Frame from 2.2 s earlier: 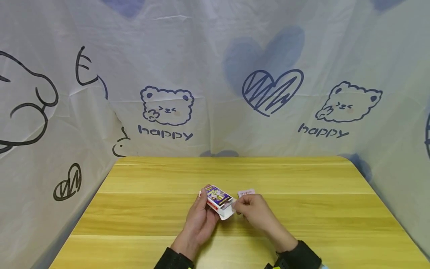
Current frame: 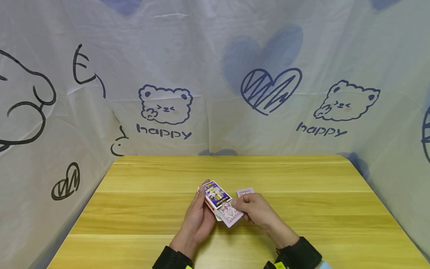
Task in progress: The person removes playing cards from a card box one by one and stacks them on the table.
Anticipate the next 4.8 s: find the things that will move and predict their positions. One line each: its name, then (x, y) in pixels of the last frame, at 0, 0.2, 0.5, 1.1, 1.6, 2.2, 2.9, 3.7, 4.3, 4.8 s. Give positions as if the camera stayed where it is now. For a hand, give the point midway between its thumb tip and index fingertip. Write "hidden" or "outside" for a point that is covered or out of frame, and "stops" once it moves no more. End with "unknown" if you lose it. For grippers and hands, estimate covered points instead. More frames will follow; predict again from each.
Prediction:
purple playing card box: (216, 195) (215, 195) (215, 195) (210, 196) (207, 197) (210, 200) (212, 201) (212, 201) (218, 201) (218, 199)
red-backed playing card: (230, 214) (230, 216) (229, 217) (229, 223) (247, 199) (252, 195) (247, 198) (244, 194) stops
right hand: (231, 203) (231, 205) (230, 207) (235, 211) (251, 192) (257, 191) (252, 195) (253, 197) (239, 196) (228, 206)

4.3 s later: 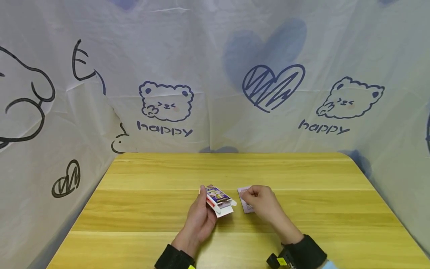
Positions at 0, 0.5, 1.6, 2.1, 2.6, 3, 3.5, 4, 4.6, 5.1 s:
purple playing card box: (219, 199) (219, 197) (219, 195) (218, 194) (219, 195) (216, 194) (213, 193) (207, 195) stops
red-backed playing card: hidden hidden (228, 208) (228, 209) (232, 213) (231, 214) (231, 214) (248, 191) (250, 196) (250, 200)
left hand: (207, 184) (207, 182) (207, 181) (206, 181) (207, 182) (205, 181) (203, 180) (196, 180) stops
right hand: (241, 194) (229, 204) (231, 203) (230, 201) (231, 200) (232, 204) (235, 206) (252, 187) (254, 192) (255, 197)

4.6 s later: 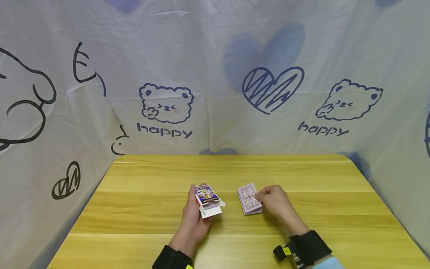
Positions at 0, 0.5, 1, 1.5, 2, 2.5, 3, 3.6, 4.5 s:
purple playing card box: (208, 199) (208, 199) (210, 199) (221, 198) (221, 197) (223, 196) (220, 195) (216, 193) (214, 193)
left hand: (198, 181) (199, 182) (200, 182) (208, 183) (208, 182) (210, 183) (208, 181) (204, 180) (203, 180)
right hand: (254, 193) (255, 199) (253, 194) (233, 201) (230, 205) stops

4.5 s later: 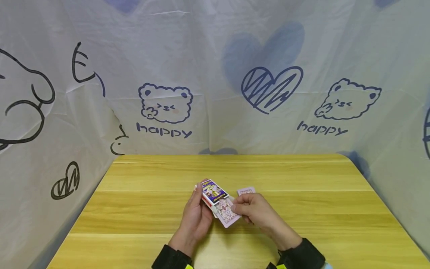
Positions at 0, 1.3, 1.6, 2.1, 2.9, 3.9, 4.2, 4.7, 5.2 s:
purple playing card box: (213, 193) (204, 197) (204, 197) (206, 198) (208, 199) (220, 197) (221, 197) (222, 197) (218, 194)
red-backed playing card: (227, 212) (247, 192) (253, 195) (250, 199) (248, 192) stops
left hand: (202, 180) (194, 183) (195, 183) (197, 184) (200, 185) (207, 183) stops
right hand: (230, 204) (252, 189) (257, 191) (255, 197) (255, 194) (230, 208) (231, 205) stops

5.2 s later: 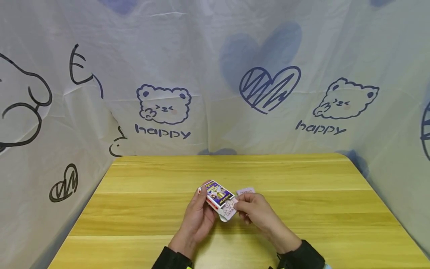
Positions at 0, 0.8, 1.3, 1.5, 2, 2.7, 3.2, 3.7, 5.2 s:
purple playing card box: (218, 195) (215, 195) (215, 195) (214, 195) (211, 195) (204, 197) (206, 197) (207, 197) (219, 198)
red-backed playing card: (228, 208) (228, 213) (230, 216) (229, 216) (227, 216) (245, 192) (252, 197) (250, 201) (246, 192)
left hand: (206, 181) (204, 181) (204, 181) (204, 181) (201, 181) (195, 182) (196, 181) (197, 181) (206, 183)
right hand: (232, 203) (231, 204) (231, 205) (231, 205) (230, 207) (249, 189) (256, 193) (255, 197) (231, 205)

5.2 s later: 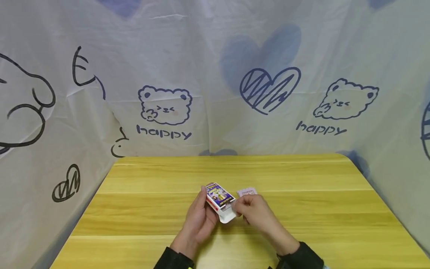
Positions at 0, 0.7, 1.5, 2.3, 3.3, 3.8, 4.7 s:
purple playing card box: (220, 198) (220, 197) (217, 196) (214, 195) (204, 198) (206, 200) (208, 202)
red-backed playing card: hidden hidden (227, 210) (227, 217) (238, 198) (256, 193) (250, 201)
left hand: (207, 183) (208, 183) (205, 182) (203, 181) (196, 180) (200, 182) (202, 183)
right hand: (232, 205) (231, 204) (230, 203) (229, 207) (242, 192) (259, 189) (256, 199)

